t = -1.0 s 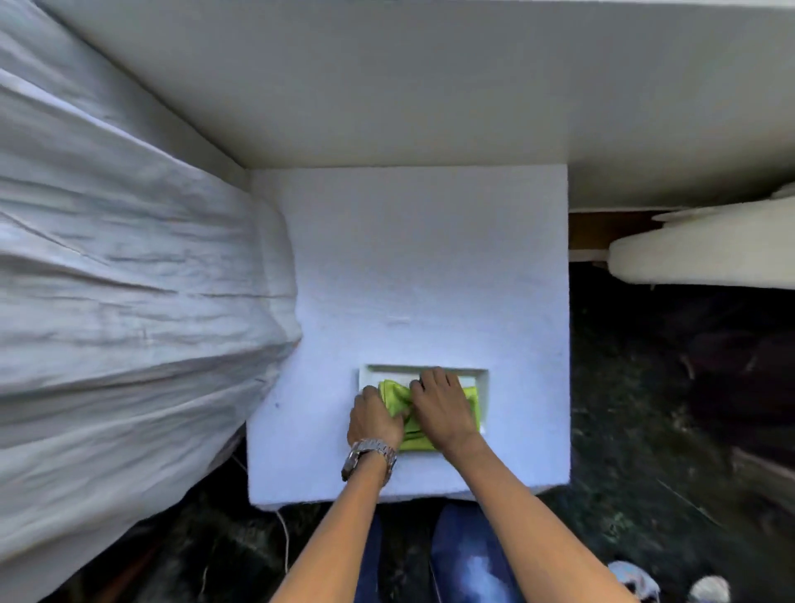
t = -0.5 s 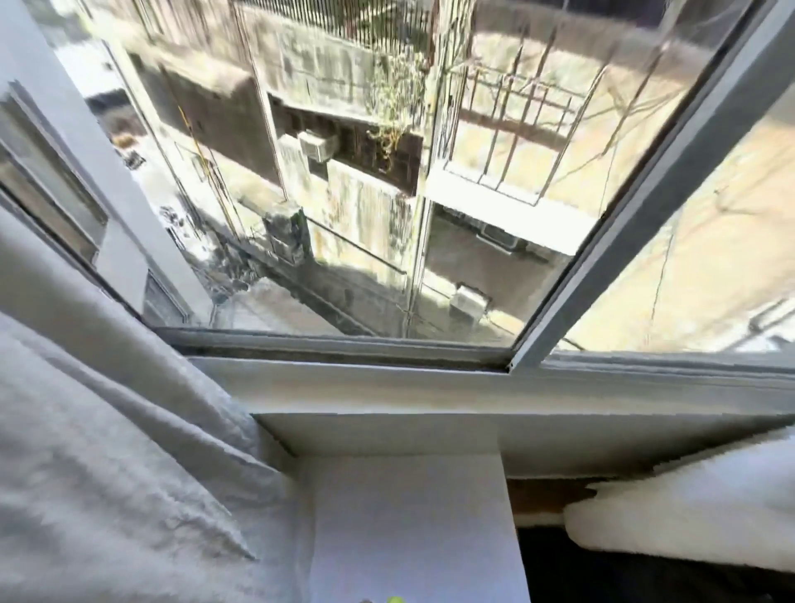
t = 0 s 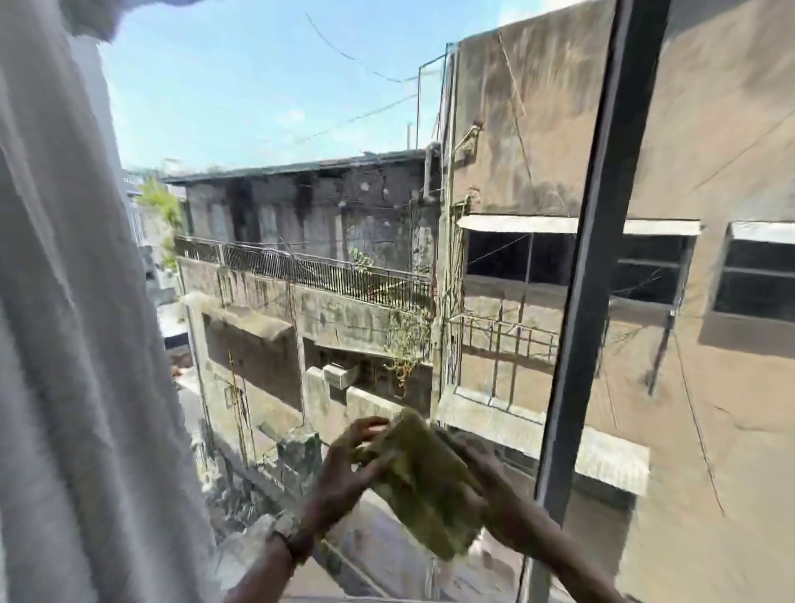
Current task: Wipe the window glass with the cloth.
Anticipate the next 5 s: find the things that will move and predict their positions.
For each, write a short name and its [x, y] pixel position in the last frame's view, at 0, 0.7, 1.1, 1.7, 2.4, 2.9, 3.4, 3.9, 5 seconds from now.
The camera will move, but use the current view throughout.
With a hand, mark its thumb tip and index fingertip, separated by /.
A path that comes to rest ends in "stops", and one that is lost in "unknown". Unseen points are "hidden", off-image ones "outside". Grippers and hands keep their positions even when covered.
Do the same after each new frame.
green cleaning cloth: [422, 482] [437, 232] [390, 193] [441, 183] [448, 197] [413, 276] [446, 198] [505, 195] [403, 133]
left hand: [397, 463]/[394, 428] [285, 183]/[263, 137] [282, 190]/[265, 141] [283, 188]/[265, 137] [285, 187]/[264, 136] [286, 189]/[264, 139] [284, 189]/[264, 140] [284, 191]/[262, 141] [259, 180]/[226, 136]
right hand: [446, 481]/[434, 440] [375, 249]/[409, 217] [313, 213]/[340, 162] [382, 212]/[406, 164] [402, 244]/[411, 184] [397, 334]/[373, 278] [395, 256]/[418, 189] [493, 215]/[506, 159] [350, 143]/[353, 90]

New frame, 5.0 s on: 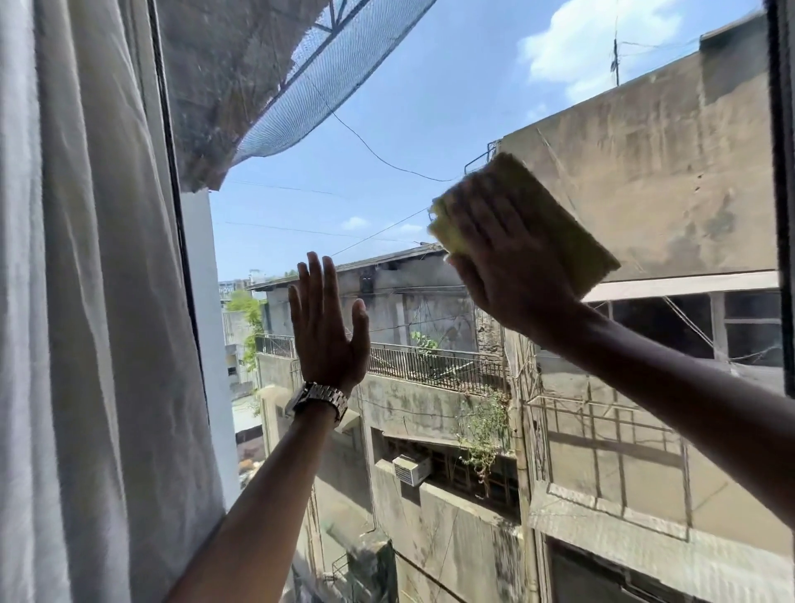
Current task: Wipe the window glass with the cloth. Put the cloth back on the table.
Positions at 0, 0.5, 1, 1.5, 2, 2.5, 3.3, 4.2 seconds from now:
green cleaning cloth: [522, 230] [490, 290] [459, 340] [454, 174] [558, 239] [477, 324] [510, 474] hidden
left hand: [354, 299]/[320, 258] [346, 302]/[323, 261] [340, 306]/[325, 265] [339, 307]/[325, 265] [346, 307]/[325, 264] [351, 308]/[323, 265] [490, 451]/[460, 453] unknown
right hand: [457, 249]/[458, 194] [455, 294]/[432, 251] [423, 374]/[398, 354] [405, 184]/[395, 150] [506, 260]/[488, 207] [435, 368]/[419, 314] [524, 477]/[563, 455] unknown

